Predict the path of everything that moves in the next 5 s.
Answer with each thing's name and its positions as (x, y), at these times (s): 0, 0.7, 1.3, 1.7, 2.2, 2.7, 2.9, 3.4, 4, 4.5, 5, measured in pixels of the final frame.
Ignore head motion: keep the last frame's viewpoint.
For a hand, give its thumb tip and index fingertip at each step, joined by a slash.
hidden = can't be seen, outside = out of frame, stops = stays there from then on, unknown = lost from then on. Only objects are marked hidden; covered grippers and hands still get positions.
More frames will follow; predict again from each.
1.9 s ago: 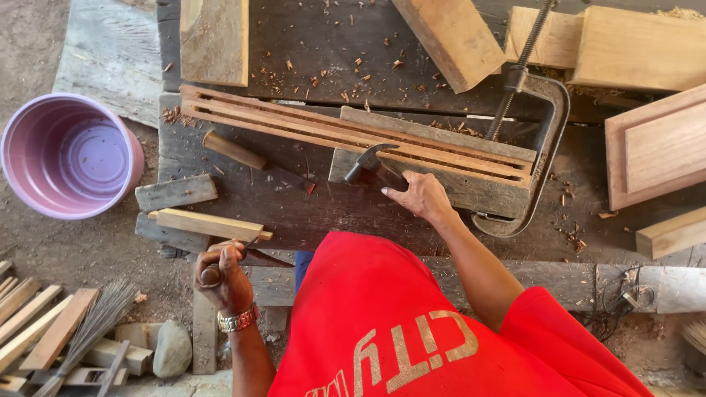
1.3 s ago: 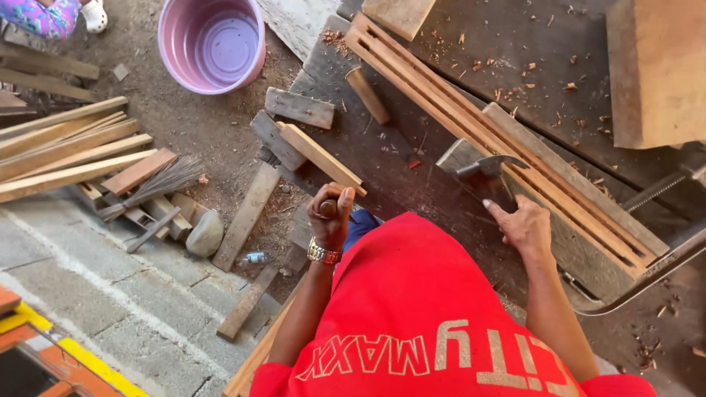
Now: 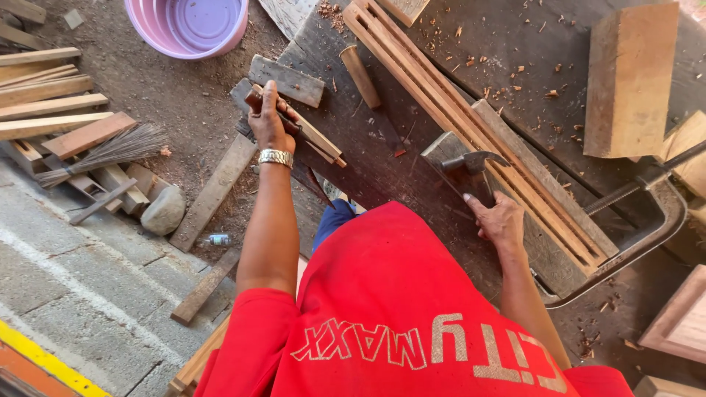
claw hammer with dark handle: (482, 190) (486, 186) (487, 185) (487, 186) (494, 185) stops
narrow chisel with reddish-brown handle: (285, 119) (284, 133) (285, 136) (286, 136) (352, 157) (354, 156) (352, 158) (337, 163) (329, 160) (324, 161) (321, 158)
left hand: (270, 83)/(272, 96) (295, 113)/(292, 121) (297, 116)/(294, 126) (296, 115)/(294, 125) (399, 193)/(382, 184) (403, 197)/(389, 185) (403, 204)/(390, 186) (385, 180)/(376, 175) (375, 180)/(371, 159) (363, 170)/(365, 155) (365, 172)/(358, 160)
right hand: (467, 196)/(479, 204) (471, 192)/(483, 204) (469, 194)/(498, 189) (471, 194)/(484, 203) (477, 195)/(490, 205) (477, 194)/(489, 204) (477, 194)/(490, 204) (476, 193)/(490, 204) (477, 192)/(492, 202) stops

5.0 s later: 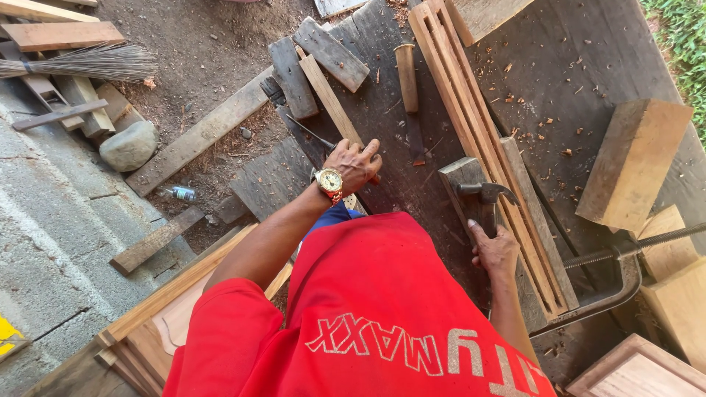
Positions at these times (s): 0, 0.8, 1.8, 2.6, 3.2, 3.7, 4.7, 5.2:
claw hammer with dark handle: (489, 219) (489, 218) (493, 222) (491, 223) (493, 224) (491, 224) (502, 227) (502, 227)
narrow chisel with reddish-brown handle: (336, 149) (329, 145) (339, 139) (311, 123) (316, 122) (330, 120) (339, 149) (308, 161)
left hand: (376, 176)/(372, 163) (367, 168)/(363, 157) (364, 143)/(360, 136) (336, 107)/(328, 119) (343, 109)/(333, 120) (359, 108)/(346, 119) (326, 112)/(321, 127) (274, 127)/(278, 138)
right hand: (470, 222)/(477, 234) (472, 223)/(480, 236) (475, 223)/(484, 234) (471, 221)/(480, 232) (473, 223)/(481, 233) (470, 224)/(493, 229) (438, 194)/(443, 181) (401, 213)/(406, 217)

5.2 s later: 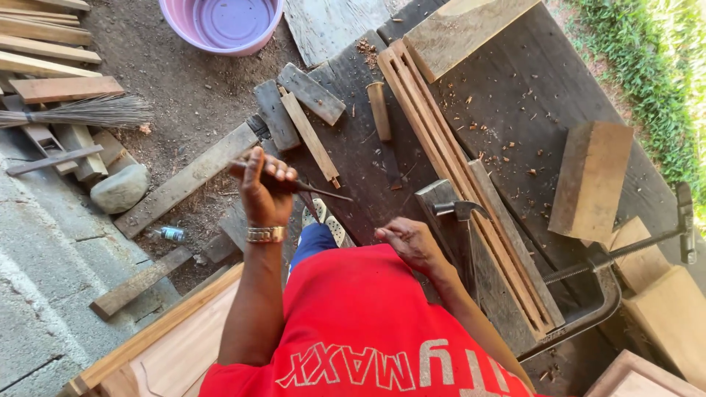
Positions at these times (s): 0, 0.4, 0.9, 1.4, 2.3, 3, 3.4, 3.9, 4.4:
claw hammer with dark handle: (466, 240) (464, 227) (466, 238) (462, 238) (458, 237) (456, 238) (456, 239) (438, 225) (407, 201)
narrow chisel with reddish-brown handle: (289, 183) (297, 162) (341, 173) (354, 171) (291, 140) (290, 141) (304, 142) (292, 140) (318, 139)
left hand: (257, 152)/(261, 163) (320, 160)/(313, 158) (381, 217)/(380, 208) (378, 194)/(372, 187) (313, 126)/(306, 136) (311, 128)/(304, 137) (330, 131)/(321, 140) (312, 123)/(307, 133) (339, 130)/(328, 138)
right hand: (380, 232)/(386, 237) (470, 222)/(479, 219) (456, 243)/(482, 234) (455, 244)/(478, 241) (451, 237)/(464, 240) (450, 239)/(462, 240) (446, 243)/(462, 240) (429, 236)/(447, 223) (408, 206)/(420, 191)

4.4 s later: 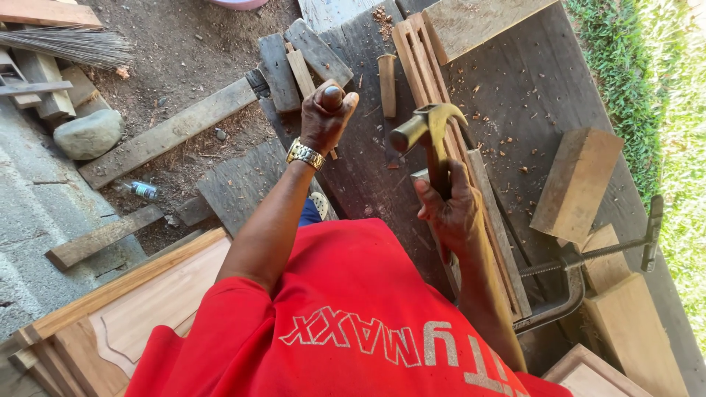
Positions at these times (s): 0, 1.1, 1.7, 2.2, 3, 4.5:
claw hammer with dark handle: (439, 168) (363, 131) (413, 114) (423, 92) (459, 129) (348, 104)
narrow chisel with reddish-brown handle: (331, 103) (328, 125) (331, 114) (329, 116) (332, 123) (337, 128)
left hand: (354, 96)/(340, 104) (348, 113)/(346, 108) (353, 105)/(339, 109) (352, 109)/(340, 114) (354, 118)/(340, 119) (364, 123)/(350, 125)
right hand: (422, 182)/(432, 169) (368, 157)/(373, 118) (381, 141)/(414, 92) (402, 132)/(433, 74) (406, 140)/(456, 98) (360, 121)/(354, 97)

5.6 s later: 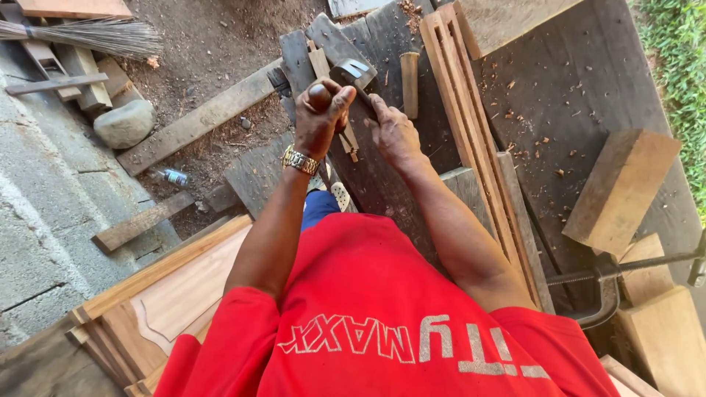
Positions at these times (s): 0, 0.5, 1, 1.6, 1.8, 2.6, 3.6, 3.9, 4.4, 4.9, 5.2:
claw hammer with dark handle: (370, 104) (381, 111) (393, 133) (396, 145) (396, 146) (428, 138) (432, 129) (371, 147) (602, 111) (386, 127) (537, 147)
narrow chisel with reddish-brown handle: (323, 104) (321, 105) (321, 106) (321, 107) (321, 107) (350, 113) (338, 116) (331, 127) (336, 116) (336, 119) (339, 121)
left hand: (352, 92)/(344, 99) (348, 93)/(339, 103) (348, 94)/(338, 103) (348, 95)/(338, 104) (348, 96)/(339, 105) (378, 110)/(358, 115) (361, 112)/(347, 114) (364, 119)/(357, 107) (361, 112)/(345, 117) (361, 112)/(349, 114) (363, 115)/(349, 121)
right hand: (367, 123)/(371, 96) (379, 129)/(394, 108) (388, 141)/(400, 127) (391, 157)/(400, 147) (391, 157)/(400, 147) (403, 158)/(423, 138) (399, 161)/(422, 154) (383, 175)/(396, 157) (410, 141)/(430, 109) (387, 163)/(401, 143) (432, 148)/(474, 126)

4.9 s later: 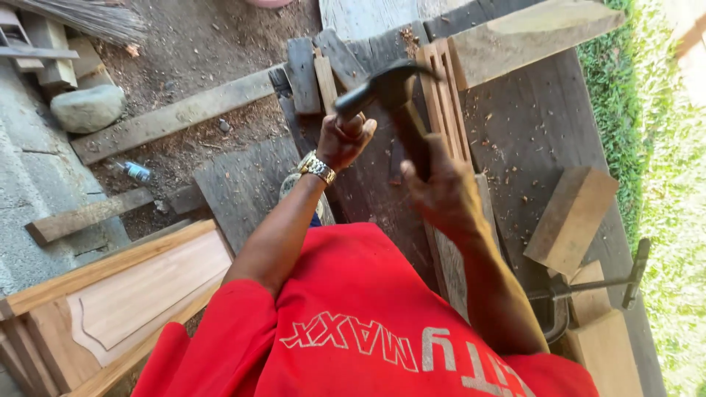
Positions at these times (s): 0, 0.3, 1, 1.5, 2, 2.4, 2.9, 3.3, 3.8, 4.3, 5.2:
claw hammer with dark handle: (410, 132) (579, 146) (516, 146) (406, 120) (361, 129) (360, 137) (365, 140) (357, 131) (359, 133) (361, 131) (418, 185)
narrow chisel with reddish-brown handle: (350, 124) (353, 126) (354, 126) (356, 129) (356, 131) (369, 186) (357, 117) (360, 156) (326, 81) (328, 90) (331, 98)
left hand: (375, 120)/(362, 121) (376, 124)/(361, 127) (377, 126)/(361, 127) (379, 126)/(364, 130) (385, 136)/(372, 135) (392, 197)/(380, 193) (381, 116)/(367, 116) (379, 150)/(365, 150) (346, 59)/(336, 70) (352, 80)/(342, 91) (358, 89)/(346, 101)
right hand: (407, 164)/(422, 148) (484, 142)/(524, 127) (442, 149)/(470, 134) (388, 149)/(402, 132) (360, 156)/(376, 146) (362, 162)/(377, 147) (360, 158)/(374, 140) (362, 158)/(374, 143) (361, 155)/(375, 142) (362, 154)/(376, 141) (401, 197)/(412, 198)

